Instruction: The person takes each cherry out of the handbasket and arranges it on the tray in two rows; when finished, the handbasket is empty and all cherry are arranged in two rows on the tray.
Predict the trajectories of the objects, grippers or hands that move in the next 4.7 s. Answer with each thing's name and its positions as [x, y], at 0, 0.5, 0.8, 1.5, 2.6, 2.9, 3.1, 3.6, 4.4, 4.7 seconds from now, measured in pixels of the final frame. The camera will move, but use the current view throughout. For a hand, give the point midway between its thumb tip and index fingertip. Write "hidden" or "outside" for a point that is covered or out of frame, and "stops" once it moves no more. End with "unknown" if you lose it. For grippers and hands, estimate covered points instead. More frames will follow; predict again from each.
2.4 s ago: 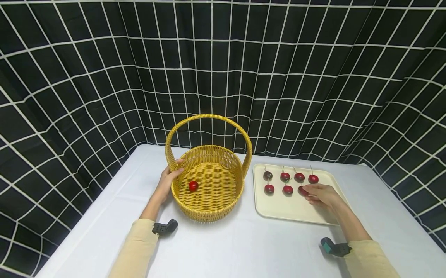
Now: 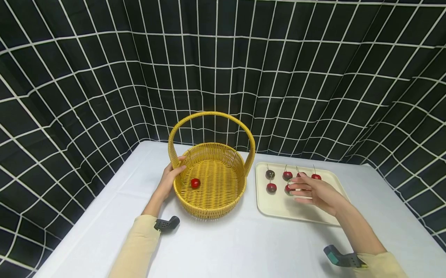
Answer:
right hand: [299, 179] [282, 178] [272, 176] [251, 171] [217, 168] [211, 167] [208, 167] [201, 173] [197, 182] [195, 183]

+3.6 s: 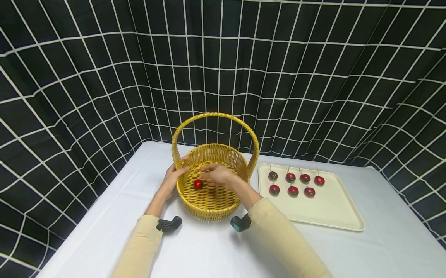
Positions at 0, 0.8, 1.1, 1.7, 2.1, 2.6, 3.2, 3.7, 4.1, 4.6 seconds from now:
bright red cherry: [198, 185] [198, 185] [198, 185] [198, 182] [204, 178] [217, 179] [235, 177] [261, 181] [280, 185] [305, 181]
right hand: [204, 174] [200, 183] [198, 183] [200, 182] [206, 178] [221, 177] [238, 176] [265, 180] [285, 182] [309, 181]

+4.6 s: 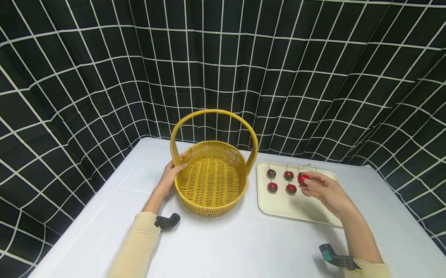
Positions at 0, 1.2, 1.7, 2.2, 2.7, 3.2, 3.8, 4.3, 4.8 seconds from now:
bright red cherry: [304, 179] [322, 191] [321, 194] [322, 193] stops
right hand: [308, 179] [329, 191] [329, 194] [331, 194] [334, 192] [337, 192] [351, 193] unknown

